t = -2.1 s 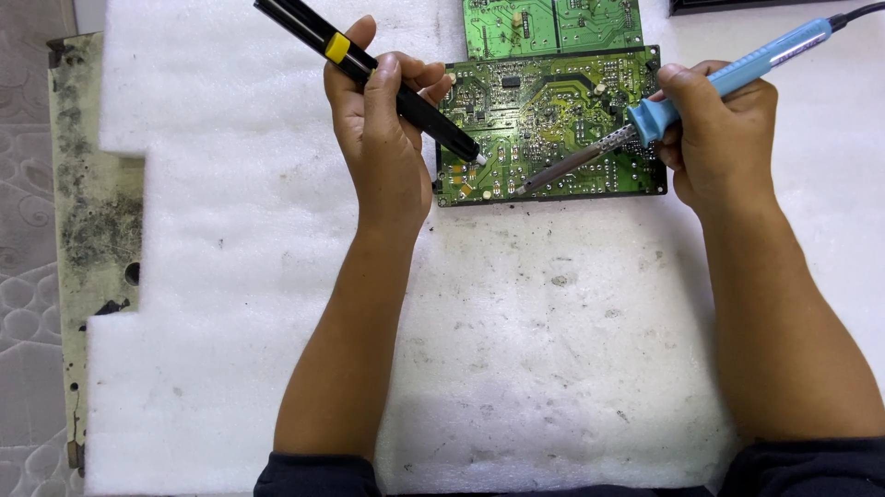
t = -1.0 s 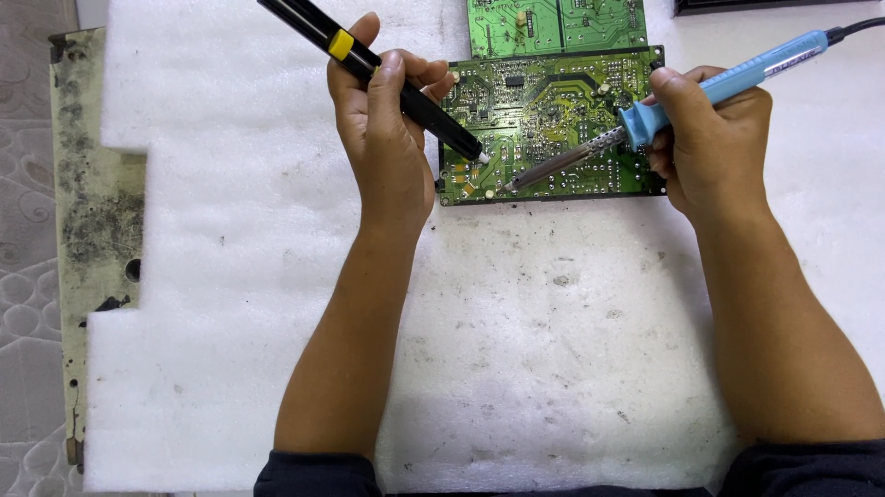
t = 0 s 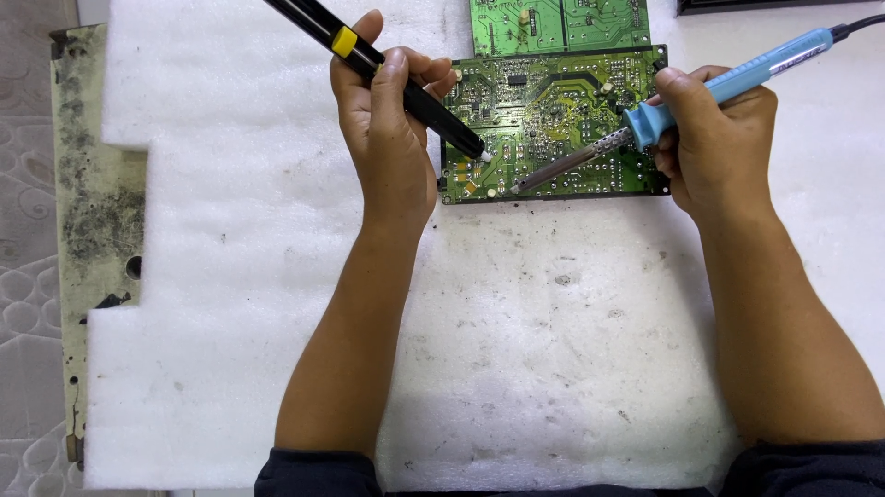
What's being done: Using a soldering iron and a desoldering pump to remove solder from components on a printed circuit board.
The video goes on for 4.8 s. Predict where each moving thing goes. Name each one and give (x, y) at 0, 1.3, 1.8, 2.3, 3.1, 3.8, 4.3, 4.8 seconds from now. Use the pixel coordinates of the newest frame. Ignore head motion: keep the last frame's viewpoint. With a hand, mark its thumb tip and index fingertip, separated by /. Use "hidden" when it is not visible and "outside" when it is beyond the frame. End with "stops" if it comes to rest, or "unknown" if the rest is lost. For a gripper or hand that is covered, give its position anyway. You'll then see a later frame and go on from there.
blue-handled soldering iron: (671, 109) (676, 107) (685, 103) (688, 102) (684, 103) (692, 98) (691, 96) (682, 99)
right hand: (662, 70)/(659, 106) (664, 68)/(665, 105) (677, 66)/(682, 104) (680, 65)/(687, 103) (678, 64)/(687, 103) (686, 58)/(687, 94) (685, 58)/(685, 92) (673, 59)/(668, 95)

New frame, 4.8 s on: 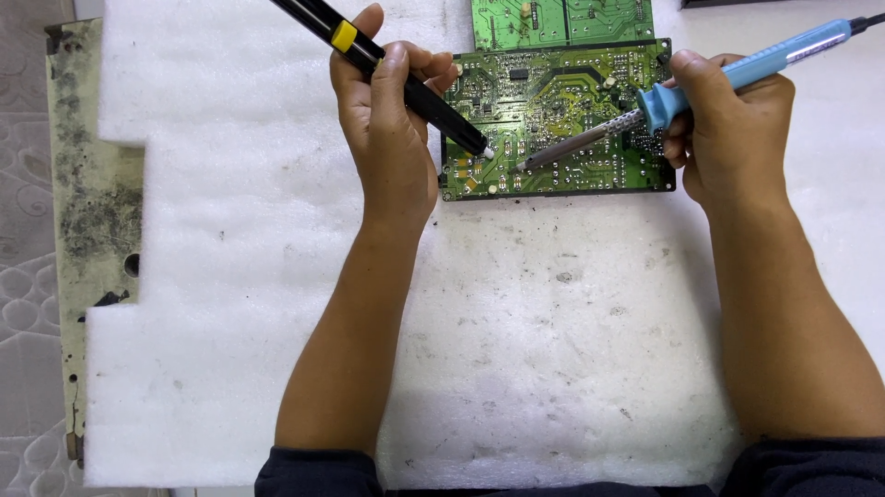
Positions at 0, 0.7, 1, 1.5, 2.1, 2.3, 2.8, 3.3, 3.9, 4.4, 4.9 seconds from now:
blue-handled soldering iron: (686, 94) (670, 100) (669, 101) (685, 94) (695, 92) (693, 93) (687, 97) (688, 99) (695, 99) stops
right hand: (677, 54)/(671, 90) (660, 62)/(658, 102) (660, 62)/(658, 100) (676, 56)/(676, 93) (690, 52)/(685, 86) (690, 52)/(685, 85) (681, 56)/(680, 91) (681, 58)/(681, 95) (685, 58)/(685, 96) (692, 62)/(696, 100) (690, 63)/(692, 101)

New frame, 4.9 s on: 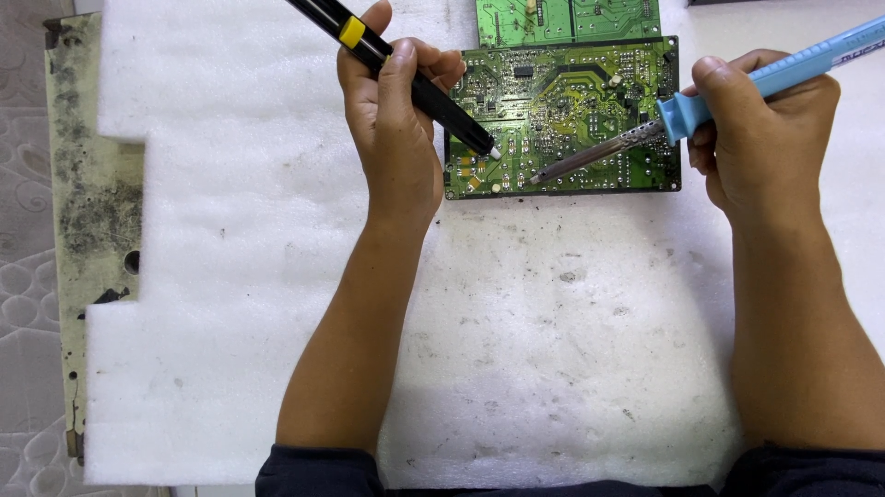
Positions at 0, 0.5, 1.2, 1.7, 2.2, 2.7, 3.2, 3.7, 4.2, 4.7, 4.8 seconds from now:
black and yellow desoldering pump: (387, 62) (387, 66) (398, 67) (420, 76) (390, 144) (393, 154) stops
blue-handled soldering iron: (707, 102) (698, 133) (687, 152) (687, 112) (697, 108) (694, 118) (692, 129) (685, 138) stops
left hand: (401, 50)/(388, 13) (404, 53)/(390, 15) (420, 54)/(409, 16) (398, 16)/(404, 16) (424, 140)/(404, 111) (431, 147)/(403, 111) (427, 150)/(399, 116) stops
right hand: (699, 61)/(700, 100) (688, 89)/(708, 112) (654, 116)/(683, 134) (675, 70)/(694, 114) (685, 64)/(704, 110) (687, 75)/(701, 116) (680, 87)/(698, 121) (668, 100)/(689, 121) (670, 100)/(697, 122) (674, 92)/(702, 126) (674, 88)/(695, 122)

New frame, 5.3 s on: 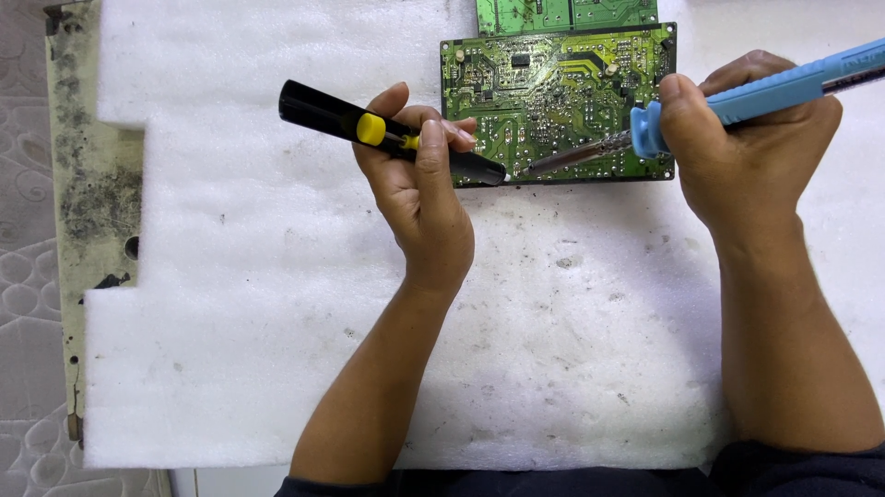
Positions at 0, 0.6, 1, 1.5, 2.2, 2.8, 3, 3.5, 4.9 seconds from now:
blue-handled soldering iron: (682, 119) (687, 109) (689, 103) (685, 113) (689, 105) (684, 113) (681, 117) (685, 110) (688, 101)
right hand: (671, 81)/(691, 102) (668, 74)/(692, 91) (676, 64)/(696, 92) (675, 68)/(700, 113) (679, 58)/(697, 109) (674, 69)/(697, 107) (673, 74)/(693, 110) (679, 62)/(694, 108) (685, 52)/(693, 104)

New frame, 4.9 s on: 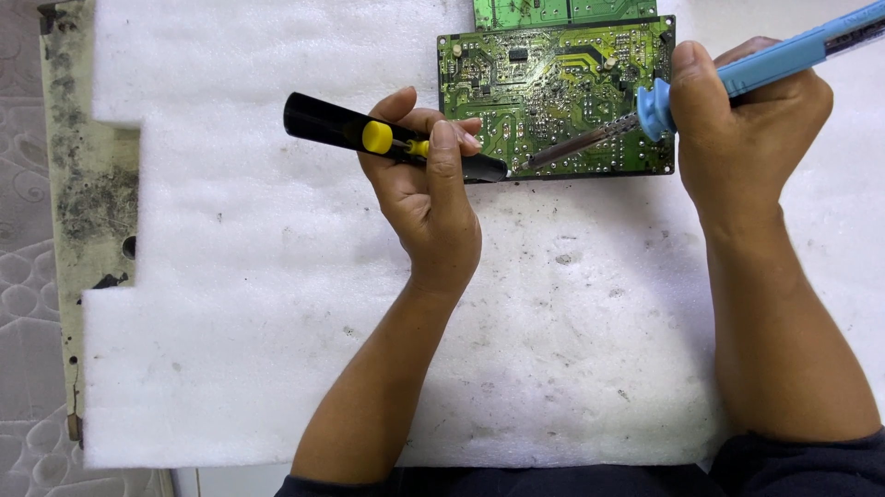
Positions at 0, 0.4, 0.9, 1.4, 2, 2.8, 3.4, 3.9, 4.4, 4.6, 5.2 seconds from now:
black and yellow desoldering pump: (398, 142) (400, 142) (398, 142) (397, 142) (400, 142) (399, 143) (398, 143) (406, 143) (424, 148) (346, 184) (304, 163)
blue-handled soldering iron: (687, 94) (690, 91) (689, 92) (682, 104) (690, 92) (690, 91) (686, 96) (692, 89) (758, 74) (721, 84) (703, 91)
left hand: (441, 131)/(413, 102) (440, 133)/(415, 102) (438, 132)/(412, 103) (438, 134)/(413, 103) (439, 133)/(414, 103) (441, 133)/(415, 104) (438, 132)/(415, 103) (445, 133)/(423, 104) (476, 142)/(460, 113) (217, 238)/(387, 215) (259, 154)/(283, 100)
right hand: (684, 44)/(692, 97) (687, 39)/(703, 98) (688, 43)/(704, 100) (681, 57)/(695, 104) (685, 42)/(705, 110) (688, 41)/(702, 99) (683, 46)/(696, 101) (690, 42)/(708, 102) (783, 8)/(794, 73) (721, 27)/(748, 91) (699, 39)/(719, 92)

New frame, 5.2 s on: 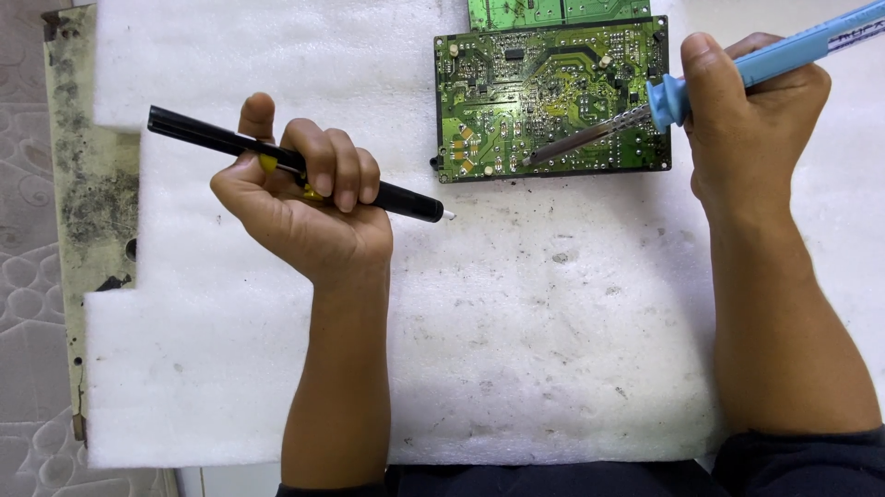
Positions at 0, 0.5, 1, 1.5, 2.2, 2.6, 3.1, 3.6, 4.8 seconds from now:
black and yellow desoldering pump: (299, 164) (326, 171) (328, 182) (341, 185) (290, 144) (330, 128) (312, 136) stops
blue-handled soldering iron: (696, 88) (701, 94) (592, 150) (526, 182) (631, 167) (719, 83) (696, 85) (689, 92) (686, 108)
left hand: (255, 156)/(278, 102) (223, 157)/(299, 123) (186, 185)/(273, 159) (200, 187)/(290, 165) (311, 131)/(284, 107) (335, 105)/(292, 69) (294, 104)/(300, 90) stops
right hand: (690, 37)/(711, 89) (704, 37)/(717, 85) (561, 180)/(577, 139) (501, 221)/(507, 195) (622, 189)/(626, 149) (763, 14)/(709, 62) (721, 26)/(685, 69) (714, 34)/(687, 70) (709, 54)/(679, 91)

